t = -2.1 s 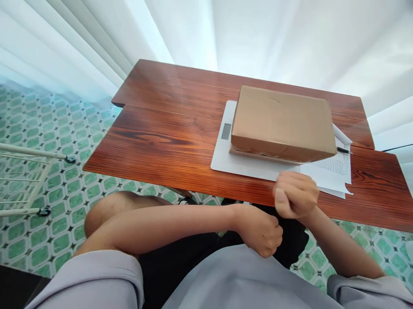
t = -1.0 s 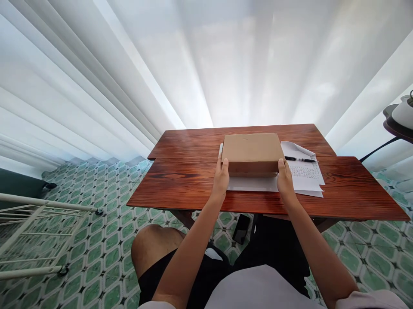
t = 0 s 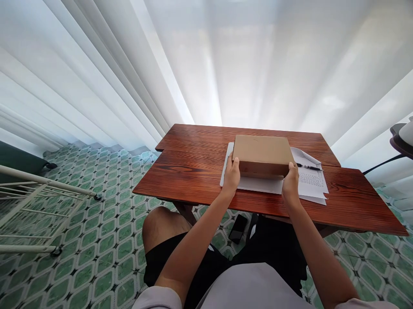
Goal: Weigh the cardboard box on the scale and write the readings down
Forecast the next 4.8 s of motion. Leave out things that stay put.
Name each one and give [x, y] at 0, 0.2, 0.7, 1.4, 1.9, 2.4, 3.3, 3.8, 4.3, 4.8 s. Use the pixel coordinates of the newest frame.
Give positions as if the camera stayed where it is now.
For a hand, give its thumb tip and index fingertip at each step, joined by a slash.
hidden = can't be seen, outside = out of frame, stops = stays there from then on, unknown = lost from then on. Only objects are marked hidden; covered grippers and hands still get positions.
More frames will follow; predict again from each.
brown cardboard box: [262, 155] [262, 153] [240, 147] [197, 150] [192, 155] [194, 158] [191, 159] [187, 159] stops
left hand: [236, 157]/[232, 151] [235, 156]/[231, 149] [211, 155]/[209, 147] [166, 163]/[165, 154] [162, 167]/[161, 158] [163, 168]/[163, 159] [159, 169]/[152, 157] [228, 181]/[241, 175] [275, 222]/[287, 235] [287, 225]/[290, 225]
right hand: [292, 163]/[286, 155] [292, 160]/[288, 153] [264, 151]/[264, 147] [217, 151]/[220, 145] [210, 156]/[213, 150] [211, 158]/[213, 152] [209, 158]/[215, 150] [227, 172]/[222, 172] [260, 197]/[261, 205] [308, 174]/[307, 172]

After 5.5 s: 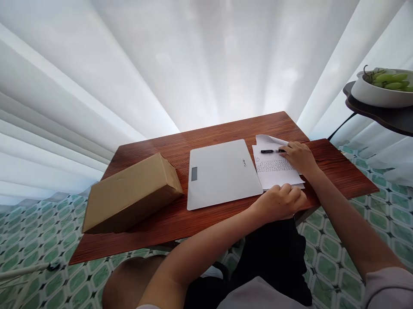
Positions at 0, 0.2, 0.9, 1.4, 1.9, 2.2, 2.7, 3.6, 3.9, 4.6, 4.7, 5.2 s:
black pen: [275, 151] [276, 152] [293, 145] [276, 163] [280, 169] [282, 169] [281, 166] stops
left hand: [296, 200]/[296, 194] [300, 191]/[304, 180] [294, 190]/[294, 191] [287, 198]/[284, 198] [285, 199]/[281, 201] [284, 202]/[282, 197] [286, 203]/[282, 200] stops
right hand: [281, 153]/[280, 149] [282, 151]/[282, 151] [282, 145]/[286, 145] [259, 159]/[264, 163] [261, 165]/[263, 172] [259, 167]/[267, 173] [260, 165]/[269, 173] stops

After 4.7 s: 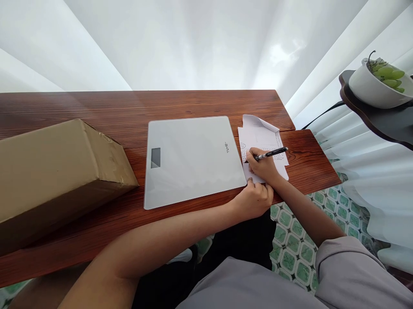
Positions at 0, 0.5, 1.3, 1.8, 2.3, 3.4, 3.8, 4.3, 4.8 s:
black pen: [267, 154] [268, 155] [267, 154] [267, 153] [282, 159] [259, 152] [258, 152] [257, 158] [257, 158]
left hand: [267, 195]/[263, 192] [267, 195]/[263, 194] [267, 195]/[263, 194] [267, 195]/[262, 193] [267, 195]/[268, 183] [272, 197]/[271, 188] [270, 207]/[270, 202] [200, 221]/[190, 223] [111, 226]/[104, 242]
right hand: [247, 153]/[253, 162] [248, 152]/[254, 162] [247, 153]/[253, 162] [248, 153]/[255, 163] [262, 141]/[265, 152] [267, 143]/[266, 140] [268, 140]/[267, 141] [268, 143]/[267, 150] [173, 195]/[189, 204]

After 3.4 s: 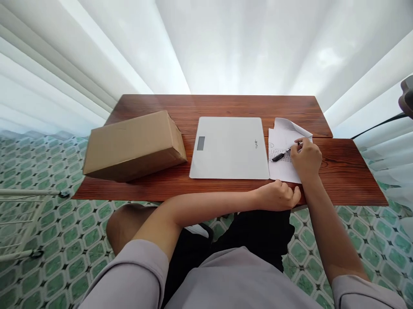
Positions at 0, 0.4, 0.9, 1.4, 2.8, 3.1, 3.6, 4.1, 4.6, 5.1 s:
brown cardboard box: [134, 146] [134, 146] [134, 146] [134, 146] [134, 146] [134, 146] [147, 147] [148, 147] [141, 144] [159, 129]
left hand: [293, 196]/[294, 189] [289, 203]/[290, 200] [226, 194]/[219, 193] [171, 179]/[165, 190] [143, 182]/[149, 184] [72, 175]/[51, 163] [96, 164]/[95, 155] [98, 164]/[96, 154] [86, 165]/[81, 151] [101, 150]/[95, 133]
right hand: [297, 146]/[295, 143] [298, 143]/[297, 144] [298, 144]/[295, 152] [211, 168]/[220, 179] [171, 164]/[177, 176] [172, 144]/[178, 130] [163, 145]/[175, 130] [169, 144]/[176, 131] [166, 142]/[175, 127] [192, 132]/[197, 115]

